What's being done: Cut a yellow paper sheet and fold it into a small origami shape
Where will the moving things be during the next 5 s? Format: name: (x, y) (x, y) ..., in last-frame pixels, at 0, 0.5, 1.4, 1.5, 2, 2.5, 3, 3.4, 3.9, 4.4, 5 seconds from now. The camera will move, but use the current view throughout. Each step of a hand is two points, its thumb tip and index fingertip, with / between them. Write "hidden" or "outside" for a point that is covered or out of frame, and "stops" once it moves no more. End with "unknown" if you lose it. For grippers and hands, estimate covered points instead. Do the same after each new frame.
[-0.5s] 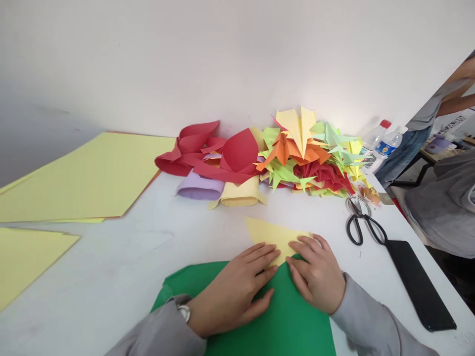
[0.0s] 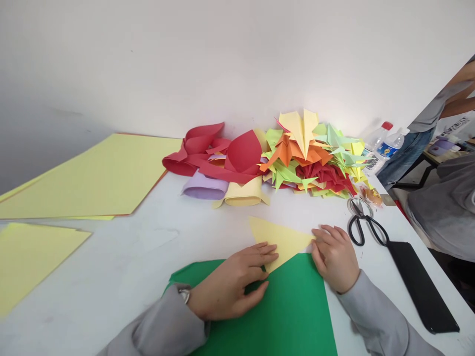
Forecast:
yellow folded paper triangle: (279, 240) (278, 240) (279, 251) (277, 251) (273, 244) (272, 242) (271, 239) (273, 240) (278, 244) (285, 246) (285, 247)
left hand: (266, 279)/(270, 287) (271, 274)/(281, 267) (275, 295)/(286, 289) (271, 295)/(283, 286) (259, 274)/(272, 270) (255, 270)/(267, 265) (254, 265)/(267, 261) (255, 263)/(266, 260) (267, 271)/(279, 269) (281, 275)/(283, 277) (275, 281)/(282, 282)
right hand: (316, 242)/(311, 248) (294, 262)/(290, 248) (290, 280)/(286, 283) (294, 275)/(290, 277) (313, 251)/(307, 250) (316, 248)/(310, 247) (320, 241)/(314, 243) (320, 242)/(320, 256) (295, 267)/(289, 259) (291, 275)/(285, 273) (293, 272)/(287, 268)

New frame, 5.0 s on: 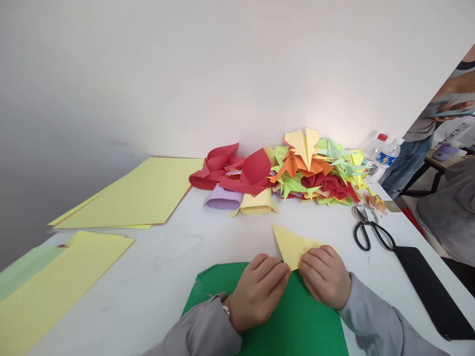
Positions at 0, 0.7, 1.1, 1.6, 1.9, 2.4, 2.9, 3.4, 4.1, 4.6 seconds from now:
yellow folded paper triangle: (294, 247) (300, 250) (298, 251) (294, 251) (288, 247) (283, 243) (284, 240) (306, 247) (302, 250) (295, 247)
left hand: (286, 276)/(293, 278) (290, 283)/(293, 286) (289, 283)/(291, 287) (286, 283)/(289, 289) (278, 273)/(284, 281) (275, 269)/(279, 278) (273, 264)/(277, 276) (287, 286)/(293, 289) (299, 276)/(296, 286) (300, 273)/(294, 288)
right hand: (302, 270)/(297, 268) (300, 274)/(296, 276) (299, 282)/(296, 286) (302, 279)/(299, 283) (313, 261)/(308, 263) (322, 243)/(318, 247) (324, 238)/(323, 242) (298, 268)/(297, 285) (295, 274)/(296, 283) (304, 260)/(298, 280)

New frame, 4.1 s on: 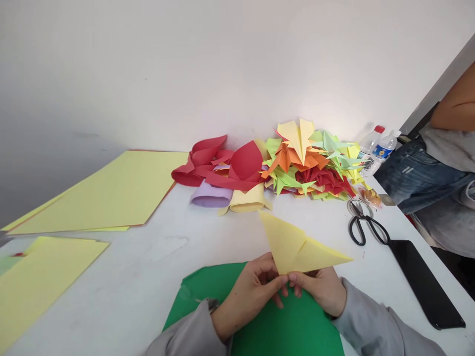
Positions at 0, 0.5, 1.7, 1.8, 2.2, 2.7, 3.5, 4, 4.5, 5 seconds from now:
yellow folded paper triangle: (296, 249) (289, 247) (279, 252) (278, 251) (282, 255) (282, 258) (278, 245) (279, 244) (283, 242) (286, 243)
left hand: (293, 278)/(289, 288) (294, 275)/(288, 289) (291, 272)/(284, 291) (291, 272)/(284, 290) (297, 282)/(292, 287) (301, 281)/(290, 292) (291, 275)/(282, 293) (290, 273)/(284, 283) (289, 270)/(285, 278) (289, 274)/(285, 283)
right hand: (288, 275)/(290, 284) (298, 261)/(292, 280) (326, 231)/(319, 252) (325, 232)/(316, 253) (293, 276)/(292, 278) (289, 280)/(288, 276) (317, 236)/(319, 256) (323, 231)/(319, 250) (314, 243)/(313, 258) (305, 250)/(302, 272)

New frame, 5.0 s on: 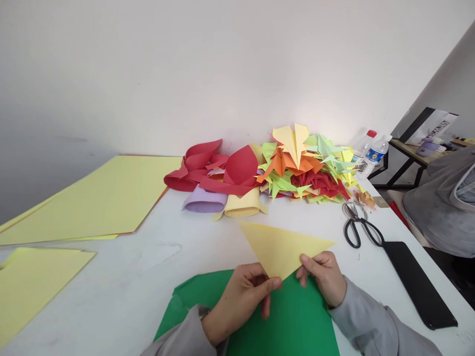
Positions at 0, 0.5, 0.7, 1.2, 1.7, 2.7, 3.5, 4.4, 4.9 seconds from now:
yellow folded paper triangle: (281, 248) (280, 246) (277, 244) (277, 239) (308, 284) (272, 252) (275, 259) (290, 237) (292, 236)
left hand: (285, 280)/(281, 289) (283, 275)/(275, 288) (280, 273)/(273, 287) (276, 265)/(272, 276) (287, 296)/(272, 313) (284, 276)/(283, 285) (285, 282)/(280, 282) (261, 254)/(257, 250) (249, 243)/(243, 241)
right hand: (301, 254)/(298, 277) (324, 235)/(316, 252) (326, 234)/(317, 250) (332, 230)/(319, 246) (320, 262)/(292, 269) (286, 286)/(289, 282) (283, 282)/(287, 279) (299, 268)/(303, 264) (304, 265)/(308, 263)

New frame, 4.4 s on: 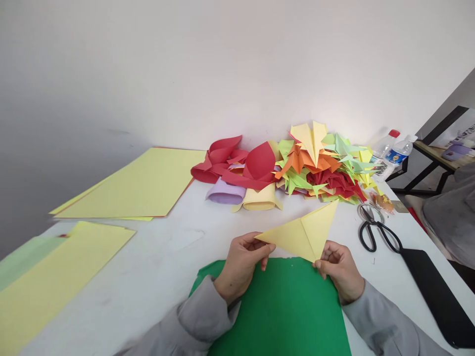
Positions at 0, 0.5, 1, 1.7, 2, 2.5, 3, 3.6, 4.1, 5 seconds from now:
yellow folded paper triangle: (305, 233) (308, 232) (308, 233) (298, 238) (292, 237) (298, 229) (302, 234) (296, 232) (290, 229) (288, 231)
left hand: (278, 247)/(274, 242) (267, 235)/(261, 233) (270, 238)/(267, 235) (302, 259)/(296, 260) (304, 262)/(294, 266) (280, 239)/(275, 234) (268, 237)/(266, 232) (307, 252)/(299, 269) (301, 245)/(291, 264) (298, 247)/(293, 256)
right hand: (313, 264)/(317, 261) (318, 262)/(322, 260) (314, 258)/(314, 251) (301, 263)/(302, 266) (294, 261)/(294, 261) (301, 252)/(305, 256) (305, 252)/(311, 256) (291, 256)/(295, 266) (294, 258)/(289, 271) (290, 258)/(290, 274)

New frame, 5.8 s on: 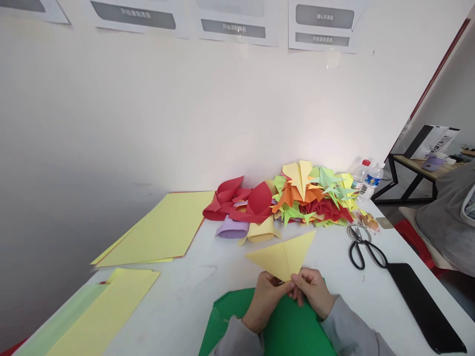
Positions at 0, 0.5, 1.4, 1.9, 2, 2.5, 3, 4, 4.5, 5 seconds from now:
yellow folded paper triangle: (286, 257) (285, 256) (279, 257) (287, 266) (285, 265) (278, 261) (288, 264) (287, 269) (279, 265) (275, 265)
left hand: (301, 281)/(295, 290) (299, 279)/(298, 284) (284, 286)/(284, 284) (290, 295)/(291, 297) (286, 295)/(286, 297) (273, 291)/(273, 293) (289, 294)/(293, 294) (287, 302)/(290, 300) (280, 296)/(273, 299) (275, 292)/(267, 297)
right hand: (294, 274)/(294, 290) (293, 278)/(296, 282) (303, 272)/(304, 273) (292, 291)/(293, 288) (295, 287)/(296, 285) (309, 267)/(312, 270) (290, 290)/(289, 289) (295, 291)/(295, 286) (303, 275)/(314, 277) (306, 272)/(315, 275)

